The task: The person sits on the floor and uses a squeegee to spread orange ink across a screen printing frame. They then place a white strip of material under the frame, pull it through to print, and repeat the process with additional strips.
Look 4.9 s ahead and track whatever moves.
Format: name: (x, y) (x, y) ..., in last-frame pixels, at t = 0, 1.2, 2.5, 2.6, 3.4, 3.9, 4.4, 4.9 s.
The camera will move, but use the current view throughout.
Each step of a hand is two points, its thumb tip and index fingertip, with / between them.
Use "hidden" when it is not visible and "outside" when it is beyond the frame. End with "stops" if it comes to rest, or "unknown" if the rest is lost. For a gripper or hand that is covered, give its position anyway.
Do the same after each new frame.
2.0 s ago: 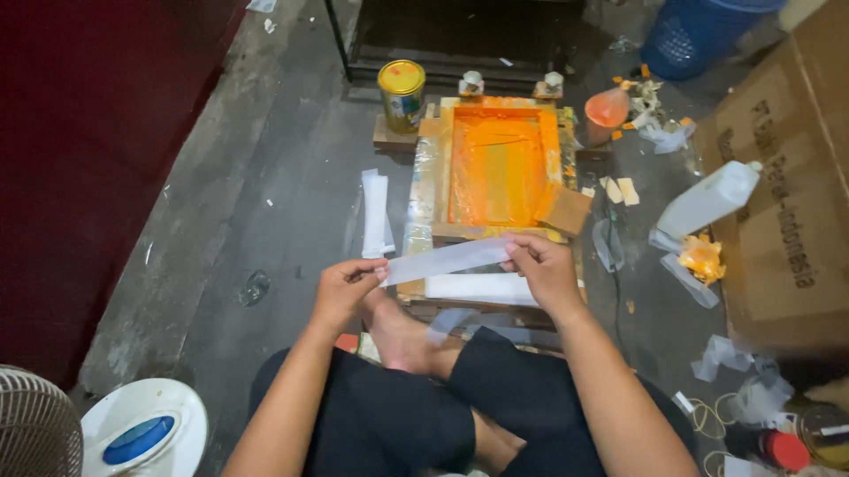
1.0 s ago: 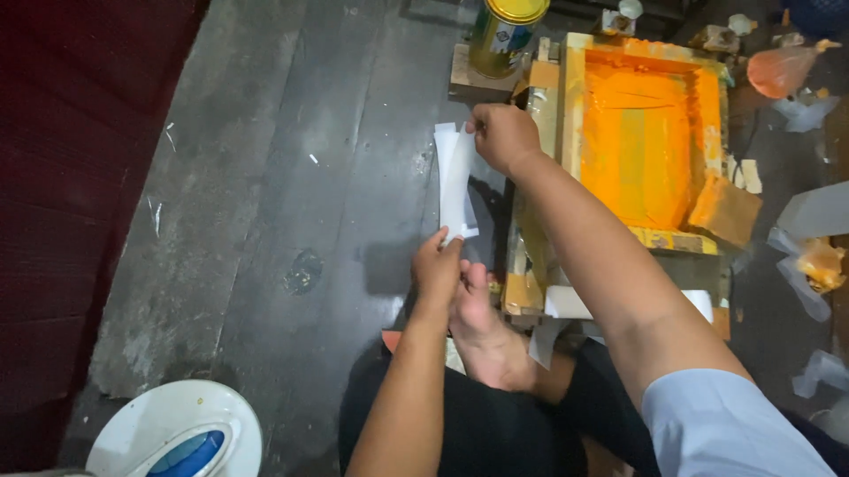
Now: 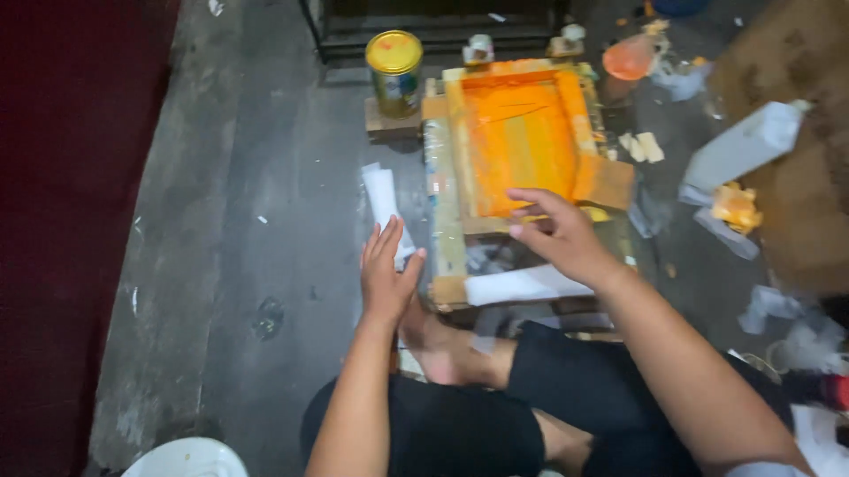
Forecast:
translucent white strip: hidden (522, 271) (529, 253) (521, 247) (507, 232) (537, 195) (541, 227) (559, 251)
left hand: (423, 255)/(402, 221) (492, 294)/(487, 268) (482, 278)/(469, 246) (476, 268)/(449, 231) (480, 213)/(465, 191) (538, 279)/(516, 236) (525, 290)/(513, 258) (526, 310)/(527, 283)
right hand: (511, 232)/(510, 195) (564, 274)/(556, 251) (573, 245)/(574, 240) (577, 238)/(577, 229) (548, 263)/(538, 251) (536, 253)/(534, 243) (555, 236)/(552, 225) (591, 211)/(591, 201)

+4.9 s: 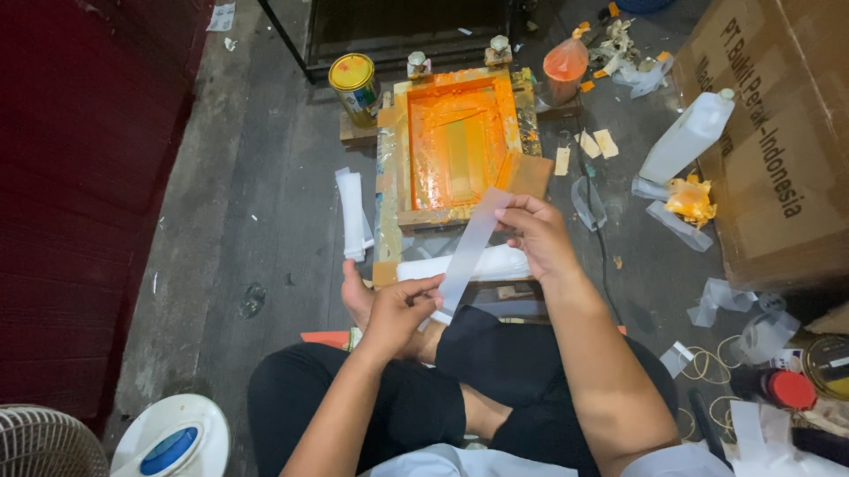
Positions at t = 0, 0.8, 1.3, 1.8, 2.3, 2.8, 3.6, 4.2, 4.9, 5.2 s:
translucent white strip: (471, 252) (479, 264) (469, 251) (466, 243) (450, 238) (457, 242) (459, 254) (469, 263) (458, 252) (427, 221)
left hand: (440, 306)/(441, 281) (436, 303)/(442, 301) (442, 306)/(441, 281) (439, 308)/(436, 277) (431, 298)/(421, 265) (435, 301)/(429, 267) (432, 315)/(429, 282) (436, 321)/(437, 291) (430, 311)/(428, 281) (402, 284)/(395, 252)
right hand: (499, 214)/(502, 206) (509, 197)/(504, 187) (500, 200)/(486, 194) (486, 212)/(477, 214) (437, 288)/(418, 256) (449, 282)/(425, 239) (468, 240)/(462, 229) (507, 206)/(505, 195) (492, 186)/(487, 184) (478, 164)/(478, 116)

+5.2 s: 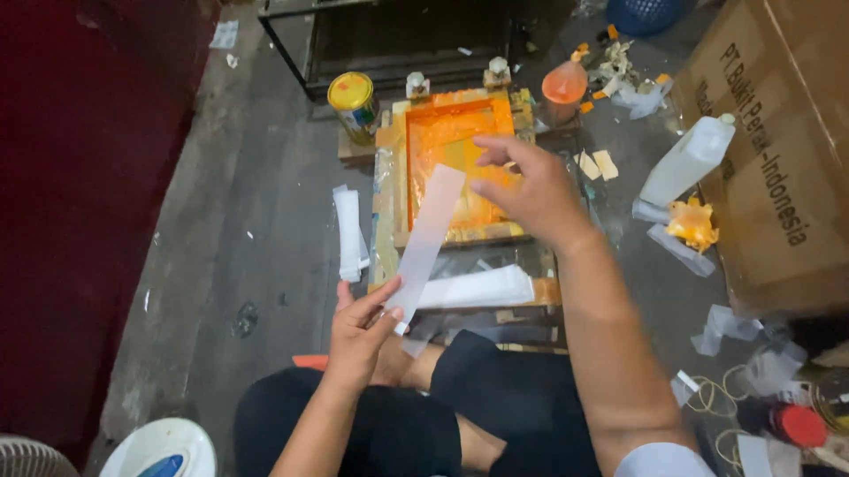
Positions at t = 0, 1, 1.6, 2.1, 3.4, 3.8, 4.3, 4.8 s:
translucent white strip: (424, 246) (413, 273) (418, 255) (447, 213) hidden hidden hidden hidden
wooden screen printing frame with orange ink: (459, 162) (447, 148) (438, 130) (438, 132) (450, 167) stops
wooden squeegee: (527, 205) (527, 205) (527, 205) (527, 205) hidden hidden (482, 195) (424, 157)
left hand: (399, 313)/(392, 279) (368, 313)/(374, 280) (409, 278)/(402, 252) (450, 242)/(440, 217) (405, 242)/(381, 212) stops
right hand: (476, 192)/(476, 142) (493, 223)/(475, 180) (482, 175)/(479, 148) (483, 177)/(477, 149) (493, 247)/(476, 195) (484, 254)/(477, 194) (471, 220)/(476, 190) (414, 173)/(425, 152)

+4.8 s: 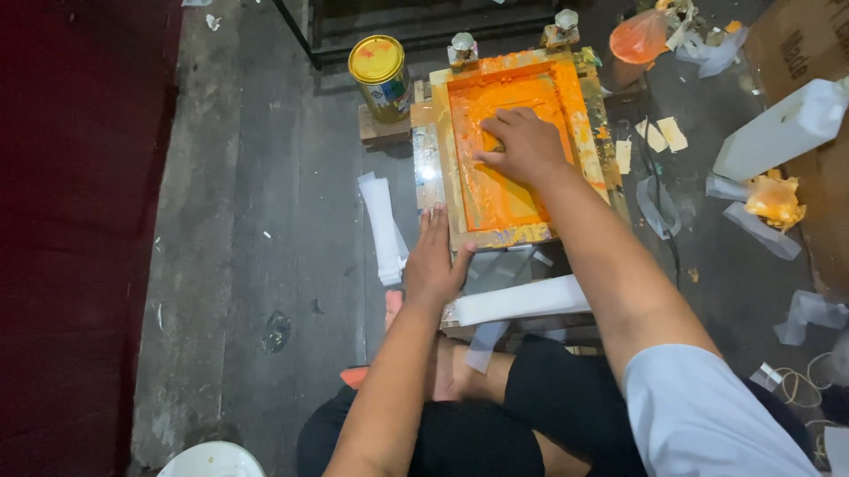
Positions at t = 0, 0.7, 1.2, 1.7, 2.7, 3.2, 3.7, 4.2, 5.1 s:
wooden squeegee: (496, 138) (525, 218) (520, 128) (506, 174) (509, 133) (513, 175) (520, 200) (508, 155) (506, 185)
right hand: (475, 153)/(484, 126) (525, 231)/(513, 216) (500, 151)/(503, 132) (504, 188)/(494, 161) (516, 151)/(493, 116) (515, 189)/(499, 156) (529, 213)/(513, 198) (521, 172)/(504, 141) (525, 197)/(506, 187)

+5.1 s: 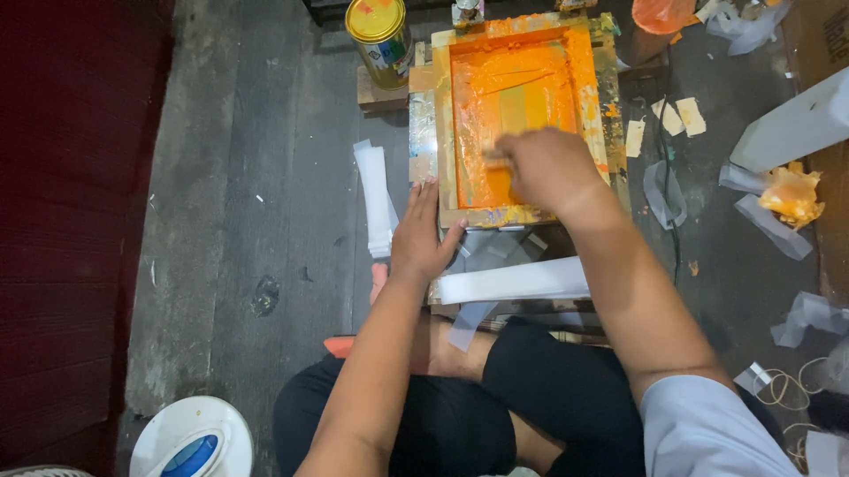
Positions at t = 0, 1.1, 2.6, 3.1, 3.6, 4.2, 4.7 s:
wooden squeegee: (504, 158) (506, 180) (503, 142) (512, 194) (506, 123) (512, 190) (505, 140)
right hand: (524, 172)/(506, 160) (520, 190)/(493, 170) (512, 153)/(491, 126) (530, 210)/(495, 194) (506, 138)/(497, 113) (517, 200)/(493, 183) (506, 160)/(491, 134)

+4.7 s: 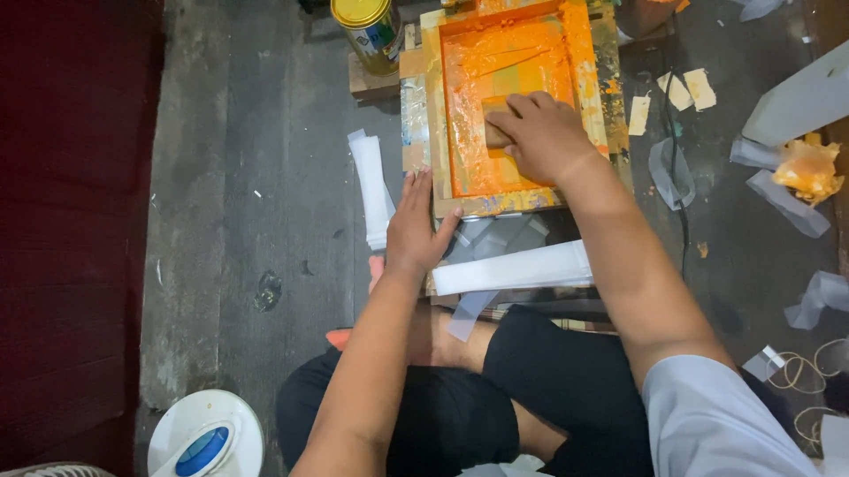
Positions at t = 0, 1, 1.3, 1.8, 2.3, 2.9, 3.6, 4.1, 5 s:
wooden squeegee: (504, 125) (502, 156) (503, 122) (505, 165) (505, 99) (505, 179) (500, 135) (525, 170) (602, 155)
right hand: (505, 145)/(490, 119) (522, 173)/(491, 147) (526, 143)/(494, 109) (533, 186)/(501, 169) (523, 125)/(496, 82) (530, 187)/(490, 170) (515, 146)/(490, 121) (535, 183)/(510, 171) (587, 216)/(582, 165)

